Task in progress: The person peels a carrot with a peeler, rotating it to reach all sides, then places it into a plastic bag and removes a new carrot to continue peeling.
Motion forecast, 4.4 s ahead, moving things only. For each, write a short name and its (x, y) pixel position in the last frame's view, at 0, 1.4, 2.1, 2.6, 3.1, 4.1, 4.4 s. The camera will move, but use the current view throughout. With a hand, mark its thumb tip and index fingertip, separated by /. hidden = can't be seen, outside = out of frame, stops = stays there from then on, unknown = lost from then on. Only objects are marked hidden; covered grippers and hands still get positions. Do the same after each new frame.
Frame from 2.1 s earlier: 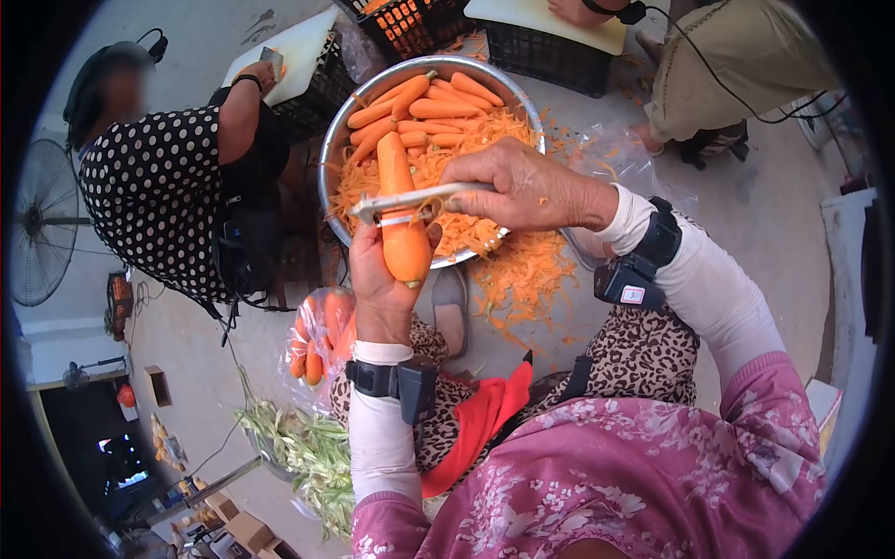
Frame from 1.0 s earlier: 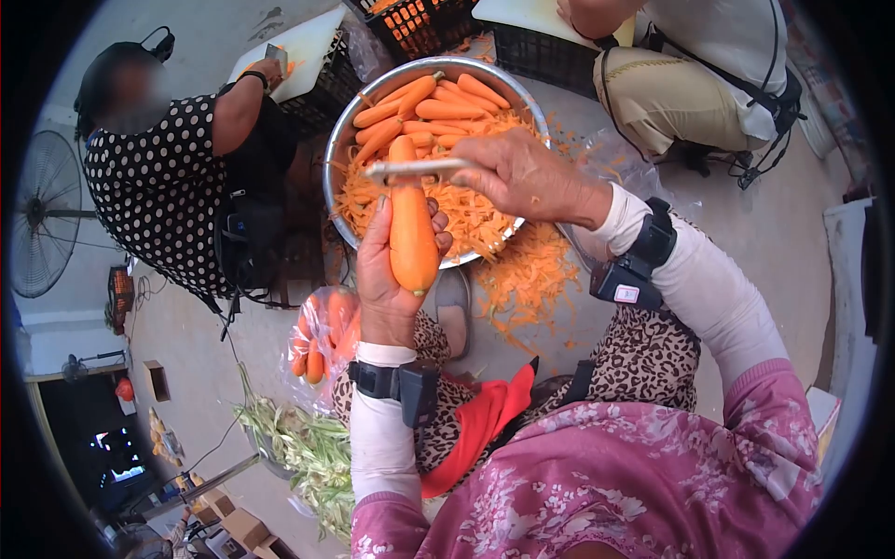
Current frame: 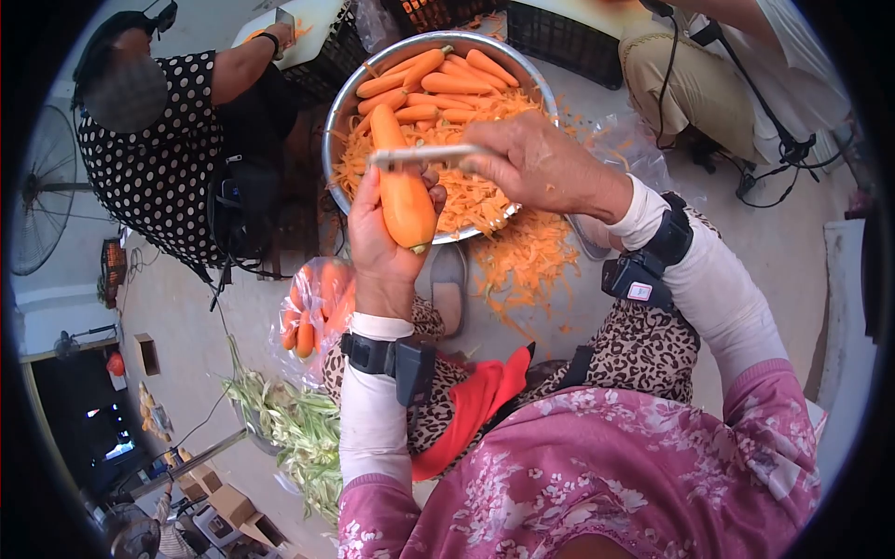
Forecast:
white vegetable peeler: (424, 154) (434, 168) (434, 184) (454, 95) (444, 126) (484, 62) (438, 163)
slender carrot with stem nub: (400, 182) (406, 181) (416, 180) (426, 185) (420, 186) (428, 185) (414, 184)
left hand: (363, 163)/(404, 154) (365, 161)/(410, 150) (372, 160)/(415, 149) (389, 159)/(430, 151) (384, 160)/(426, 147) (392, 160)/(435, 153) (368, 159)/(414, 147)
right hand: (475, 163)/(469, 154) (481, 182)/(472, 171) (482, 187)/(480, 180) (497, 111)/(495, 100) (491, 141)/(486, 127) (515, 78)/(523, 71) (484, 173)/(478, 164)

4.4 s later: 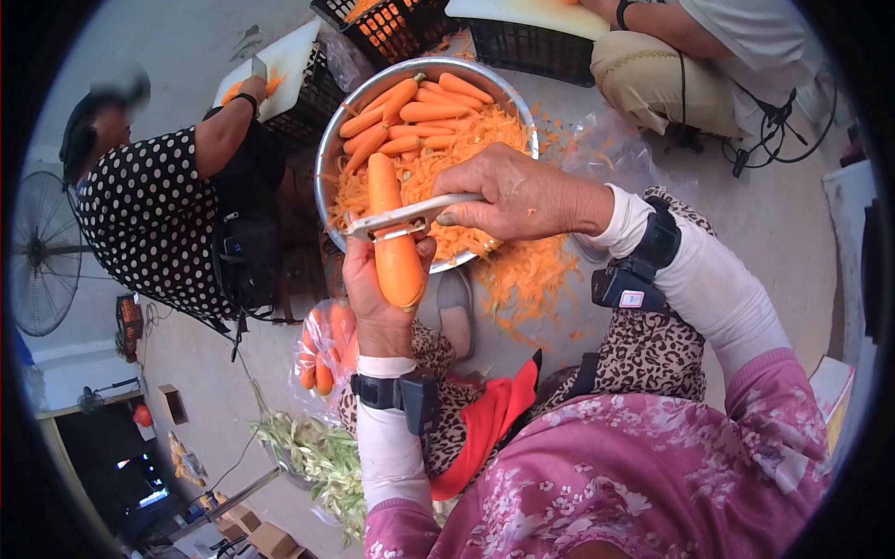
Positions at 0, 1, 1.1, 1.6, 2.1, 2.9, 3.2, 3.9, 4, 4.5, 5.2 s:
white vegetable peeler: (408, 214) (431, 101) (416, 157) (426, 119) (411, 185) (425, 108) (410, 139) (454, 103) (452, 101) (423, 167) (450, 163)
slender carrot with stem nub: (393, 233) (398, 229) (393, 230) (396, 233) (385, 236) (395, 234) (402, 228) (436, 220) (428, 218) (438, 213) (464, 223)
left hand: (347, 216)/(387, 199) (363, 215)/(396, 199) (359, 214)/(390, 200) (361, 216)/(393, 202) (343, 219)/(382, 202) (354, 215)/(400, 203) (365, 210)/(403, 193) (436, 198)/(433, 190) (413, 193)/(425, 186) (404, 184)/(434, 169) (438, 200)/(461, 200)
right hand: (452, 217)/(446, 207) (464, 118)/(473, 117) (455, 166)/(460, 159) (461, 135)/(465, 130) (451, 196)/(455, 188) (456, 123)/(464, 120) (446, 154)/(451, 142) (491, 120)/(498, 115) (484, 115)/(496, 116) (455, 195)/(457, 182) (495, 163)/(493, 156)

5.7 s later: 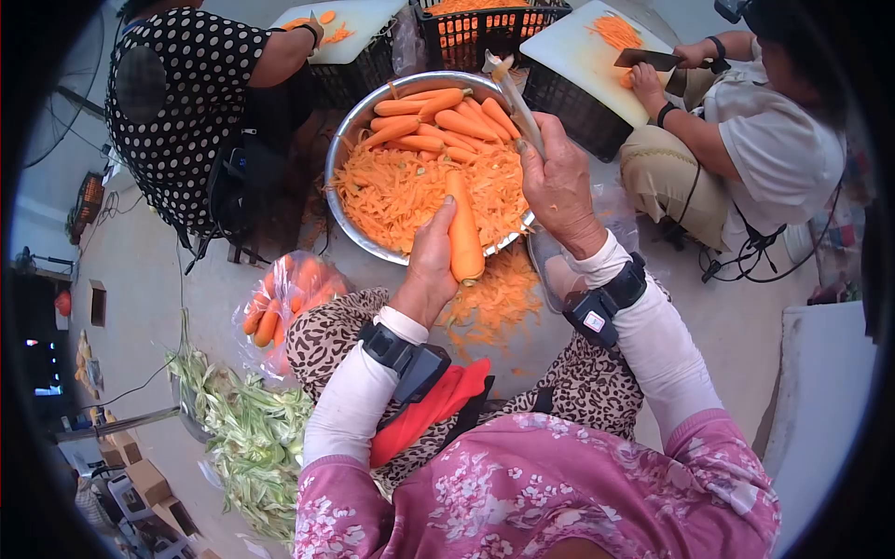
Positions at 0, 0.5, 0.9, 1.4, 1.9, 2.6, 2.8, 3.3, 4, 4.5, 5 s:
white vegetable peeler: (513, 101) (462, 147) (437, 190) (446, 180) (441, 190) (448, 172) (441, 166) (430, 166) (408, 181) (391, 189) (384, 190)
slender carrot with stem nub: (463, 228) (455, 225) (453, 227) (441, 216) (441, 219) (446, 208) (437, 203) (432, 205) (413, 218) (399, 225) (393, 227)
left hand: (450, 200)/(467, 207) (438, 199)/(457, 202) (426, 194)/(446, 195) (412, 192)/(439, 188) (438, 204)/(448, 193) (437, 202)/(456, 199) (433, 194)/(440, 186) (254, 269)/(256, 266) (318, 321)/(308, 307) (295, 322)/(299, 314) (303, 316)/(302, 314)
right hand: (526, 147)/(525, 124) (499, 190)/(493, 177) (478, 204)/(475, 195) (447, 207)/(466, 214) (442, 235)/(447, 207) (449, 192)/(452, 194) (446, 185)/(447, 192) (438, 186)/(435, 187) (413, 203)/(417, 201) (398, 208)/(403, 208) (390, 210)/(397, 213)

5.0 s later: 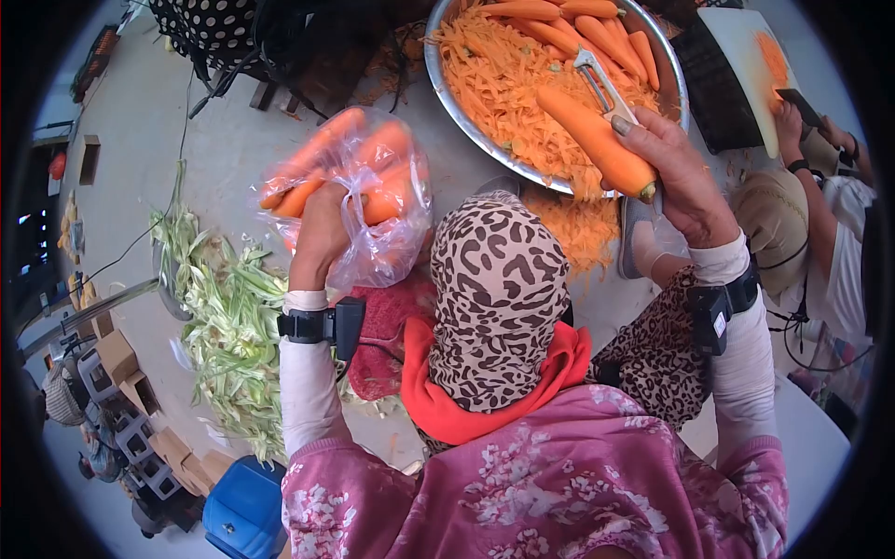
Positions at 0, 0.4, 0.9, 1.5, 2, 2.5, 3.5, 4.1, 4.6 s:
white vegetable peeler: (606, 88) (600, 89) (603, 90) (598, 89) (598, 85) (590, 85) (610, 89) (597, 97) (572, 106)
slender carrot with stem nub: (596, 143) (599, 152) (607, 158) (612, 162) (611, 161) (606, 160) (613, 162) (589, 159) (545, 146)
thick blunt-tipped carrot: (385, 203) (385, 203) (385, 203) (385, 203) hidden hidden (314, 192) (252, 179) (766, 186)
clear plastic bag of carrots: (350, 193) (354, 193) (352, 183) (345, 185) (351, 173) (341, 177) (345, 186) stops
left hand: (363, 202)/(359, 198) (321, 184)/(315, 185) (343, 189)/(343, 185) (349, 193)/(348, 187) (387, 170)/(386, 151) (399, 138)/(397, 121) (323, 212)/(297, 179) (139, 188)/(183, 148) outside/(767, 101)
right hand: (619, 124)/(597, 124) (621, 128)/(598, 130) (624, 127)/(600, 125) (623, 123)/(599, 120) (623, 122)/(601, 121) (614, 122)/(595, 122) (635, 125)/(610, 122) (618, 135)/(592, 130) (620, 127)/(594, 146)

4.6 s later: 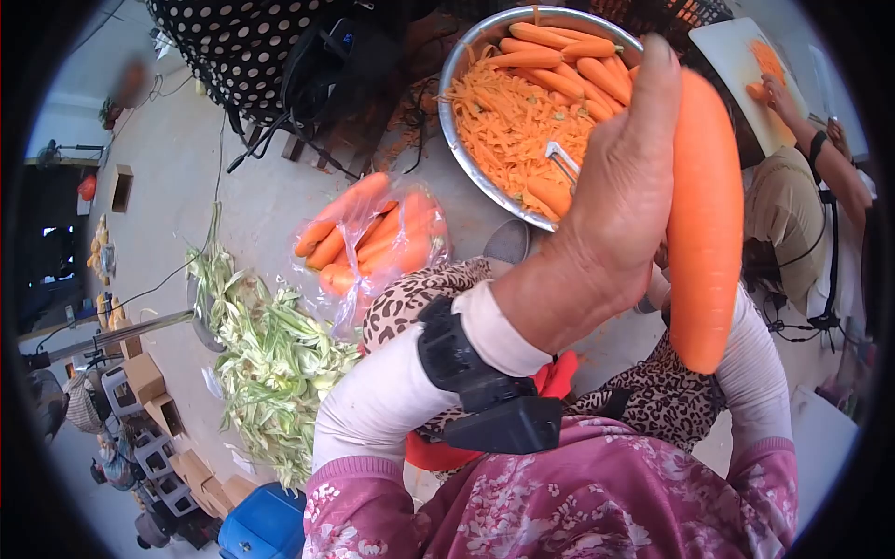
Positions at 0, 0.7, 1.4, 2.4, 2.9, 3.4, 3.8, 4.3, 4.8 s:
white vegetable peeler: (562, 161) (580, 156) (675, 149) (649, 97) (656, 95) (718, 89) (724, 90) (725, 91) (735, 115)
slender carrot with stem nub: (550, 194) (581, 199) (652, 132) (614, 104) stops
thick blunt-tipped carrot: (703, 221) (654, 293) (655, 269) (638, 209) (640, 204) (692, 180) (695, 183) (687, 179) (690, 177)
left hand: (645, 53)/(712, 137) (670, 205)/(669, 231) (680, 219)/(646, 211) (653, 198)/(602, 155) (663, 189)/(606, 136) (690, 156)/(677, 144) (673, 119)/(677, 144) (679, 123)/(686, 150) (669, 105)/(698, 148)
right hand: (605, 175)/(585, 194) (592, 192)/(592, 192) (671, 126)/(658, 131) (651, 134)/(635, 127) (655, 132)/(640, 114) (717, 118)/(698, 103) (717, 120)/(700, 100) (726, 119)/(694, 98) (742, 152)/(723, 144)

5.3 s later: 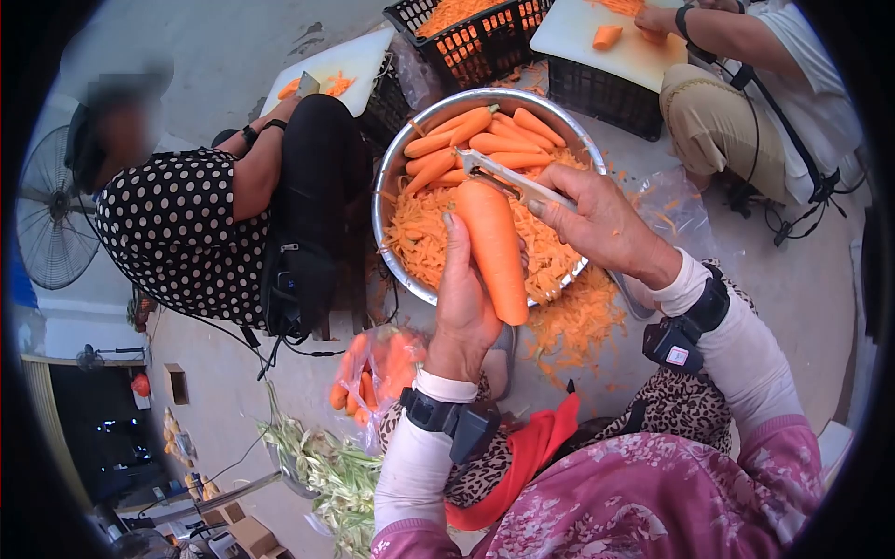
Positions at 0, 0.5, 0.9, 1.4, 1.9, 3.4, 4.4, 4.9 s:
white vegetable peeler: (512, 180) (490, 195) (482, 194) (486, 215) (475, 248) (479, 226) (514, 194) (492, 219)
thick blunt-tipped carrot: (494, 250) (467, 252) (464, 255) (470, 251) (464, 260) (470, 262) (490, 257) (474, 269)
left hand: (441, 219)/(498, 215) (414, 223)/(471, 211) (409, 218)/(473, 211) (415, 218)/(475, 212) (410, 226)/(468, 225) (427, 223)/(483, 225) (443, 222)/(497, 222) (425, 229)/(477, 220)
right hand: (538, 206)/(537, 202) (523, 218)/(525, 212) (516, 213)/(515, 199) (524, 229)/(533, 228) (522, 259)/(525, 248) (524, 240)/(534, 228) (553, 209)/(551, 204) (535, 235)/(535, 220)

